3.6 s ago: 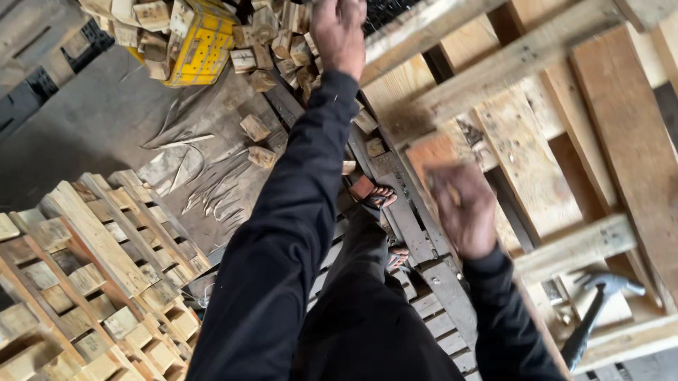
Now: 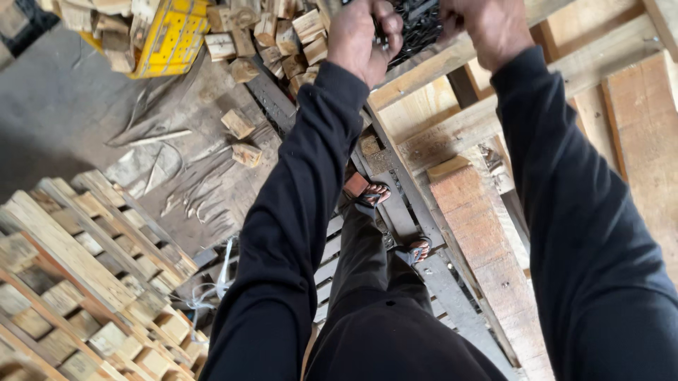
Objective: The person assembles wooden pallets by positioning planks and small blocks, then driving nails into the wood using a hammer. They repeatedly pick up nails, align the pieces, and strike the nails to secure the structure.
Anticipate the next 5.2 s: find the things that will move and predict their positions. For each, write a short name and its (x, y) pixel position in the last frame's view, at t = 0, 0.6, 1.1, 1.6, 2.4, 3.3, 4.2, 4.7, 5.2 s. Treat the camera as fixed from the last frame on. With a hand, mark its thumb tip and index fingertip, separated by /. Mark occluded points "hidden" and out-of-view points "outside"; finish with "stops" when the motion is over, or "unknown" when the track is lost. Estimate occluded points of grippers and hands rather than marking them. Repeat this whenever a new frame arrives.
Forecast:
claw hammer with black handle: (591, 332) (591, 332) (549, 347) (518, 368) outside outside outside outside outside
reddish-brown wooden plank: (489, 265) (489, 265) (468, 283) (475, 280) (483, 303) (478, 292) (474, 278) (483, 291) (486, 298)
handful of steel nails: (379, 32) (566, 301) hidden hidden hidden hidden hidden (549, 370) (551, 369)
left hand: outside/(379, 14) (573, 303)/(563, 308) (557, 362)/(548, 357) (550, 352)/(540, 345) outside outside (494, 372)/(540, 357) (546, 370)/(561, 372) outside/(555, 377)

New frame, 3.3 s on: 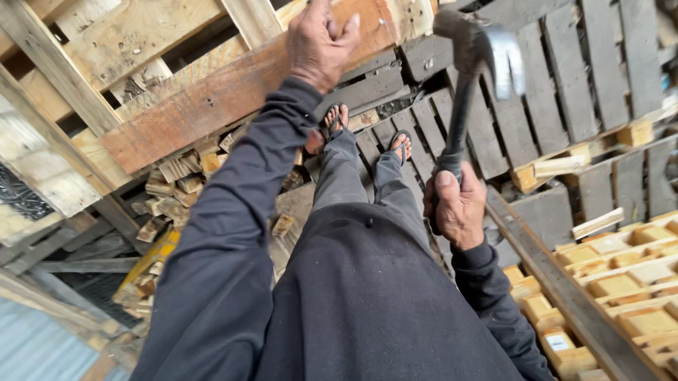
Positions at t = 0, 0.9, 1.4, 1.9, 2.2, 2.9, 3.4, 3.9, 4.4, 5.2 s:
claw hammer with black handle: (462, 111) (410, 101) (423, 80) (413, 85) (411, 85) (406, 85) (413, 101) (414, 85) (527, 141) (392, 44)
reddish-brown wooden plank: (249, 85) (246, 82) (238, 84) (239, 84) (241, 86) (234, 83) (236, 84) (236, 84) (227, 83) (217, 85)
handful of steel nails: hidden hidden (305, 5) outside outside hidden hidden (320, 3) hidden hidden
left hand: (359, 20)/outside (359, 61)/outside (309, 7)/outside outside (322, 1)/outside outside outside (362, 11)/(358, 5) outside outside
right hand: (445, 173)/(438, 174) (408, 148)/(408, 157) (450, 133)/(449, 140) (430, 125)/(430, 136) outside (423, 126)/(423, 133) (423, 143)/(425, 156) (422, 139)/(423, 148) (460, 179)/(444, 140) (427, 98)/(426, 121)

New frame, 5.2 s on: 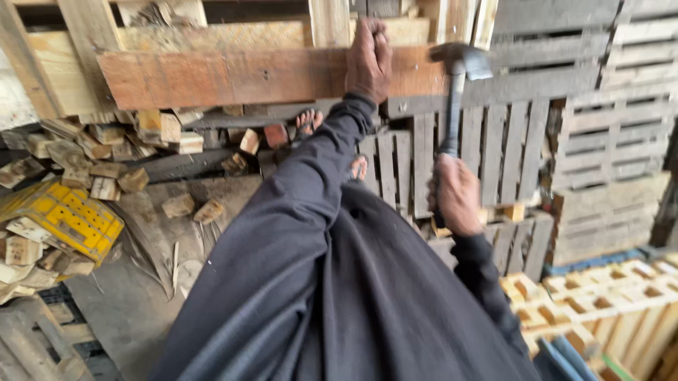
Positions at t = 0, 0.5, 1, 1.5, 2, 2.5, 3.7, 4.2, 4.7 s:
claw hammer with black handle: (452, 119) (447, 122) (441, 120) (433, 33) outside outside hidden hidden hidden
reddish-brown wooden plank: (273, 76) (273, 76) (273, 76) (284, 66) (284, 66) (284, 66) (284, 66) (284, 66) (267, 80)
left hand: (380, 34)/(382, 29) (377, 31)/(382, 27) (382, 29)/(388, 26) (384, 61)/(379, 57) (297, 83)/(288, 87) (208, 113)/(173, 114) (163, 10)/(142, 12) (179, 57)/(145, 42) unknown
right hand: (447, 159)/(437, 174) (438, 161)/(431, 175) (433, 161)/(424, 172) (437, 92)/(441, 105) outside (394, 110)/(394, 114) (273, 92)/(264, 100) (281, 124)/(290, 122) (290, 104)/(299, 86)

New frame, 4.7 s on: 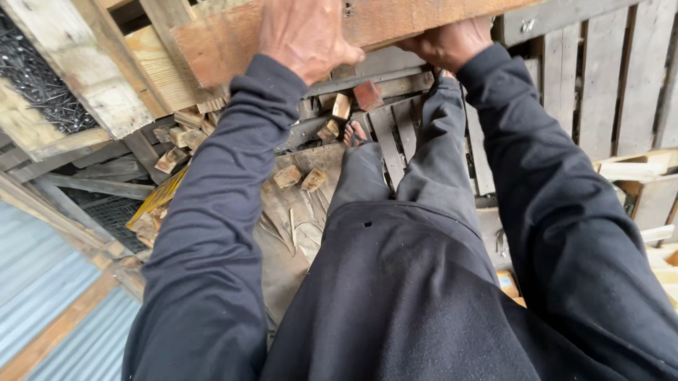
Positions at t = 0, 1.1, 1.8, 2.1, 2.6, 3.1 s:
claw hammer with black handle: hidden hidden outside outside (485, 92) (482, 60)
reddish-brown wooden plank: (366, 13) outside stops
handful of steel nails: hidden hidden (376, 44) (364, 69) (350, 10) outside
right hand: (395, 42)/(407, 12) (431, 115)/(433, 53) outside outside (487, 158)/(493, 138) (477, 119)/(486, 112)

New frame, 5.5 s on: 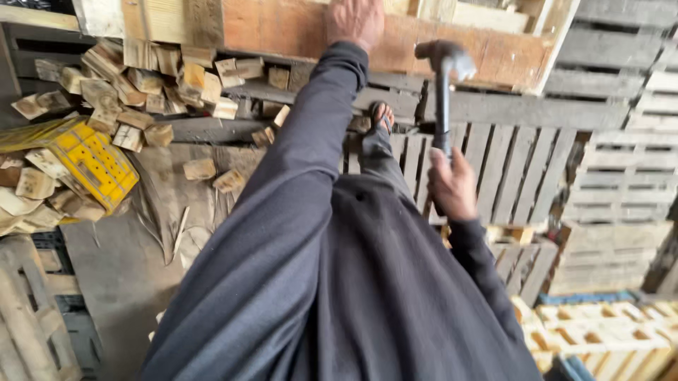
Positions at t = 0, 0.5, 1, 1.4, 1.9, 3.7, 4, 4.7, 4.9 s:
claw hammer with black handle: (443, 111) (495, 133) (452, 106) (451, 105) (445, 108) (564, 107) (468, 109) (465, 68) (434, 78)
reddish-brown wooden plank: hidden (386, 41) (387, 40) (388, 38) (388, 38) (388, 29) (387, 30) (383, 30) (382, 26)
right hand: (441, 143)/(443, 146) (473, 150)/(464, 144) (435, 146)/(430, 152) (431, 150)/(427, 156) (428, 150)/(424, 158) (541, 137)/(519, 136) (478, 104)/(472, 108) (440, 119)/(439, 126) (434, 127)/(432, 135)

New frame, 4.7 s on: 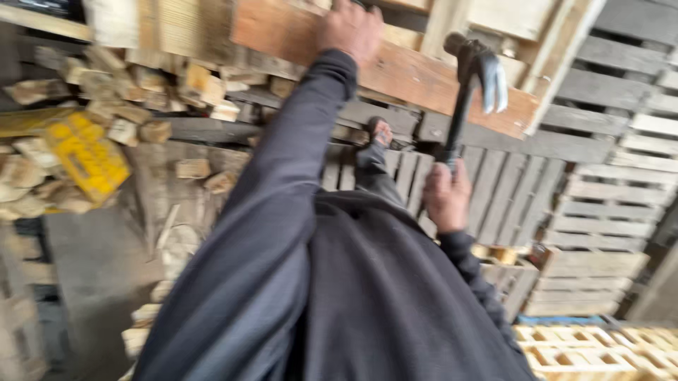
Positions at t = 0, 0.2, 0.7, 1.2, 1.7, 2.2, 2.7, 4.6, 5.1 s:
claw hammer with black handle: (460, 114) (431, 119) (450, 189) (453, 154) (428, 128) (417, 120) (419, 123) (462, 181) (572, 220)
reddish-brown wooden plank: (387, 69) (385, 66) (373, 79) (384, 76) (400, 72) (400, 72) (400, 72) hidden hidden
handful of steel nails: hidden hidden hidden hidden (350, 99) (373, 86) hidden hidden hidden
left hand: (377, 9)/(357, 28) (374, 7)/(353, 25) (346, 23)/(320, 46) unknown
right hand: (433, 159)/(431, 164) (427, 165)/(424, 170) (436, 217)/(429, 225) (433, 193)/(427, 197) (414, 167)/(415, 172) (409, 159)/(407, 167) (409, 165)/(410, 169) (446, 171)/(443, 158) (499, 166)/(484, 148)

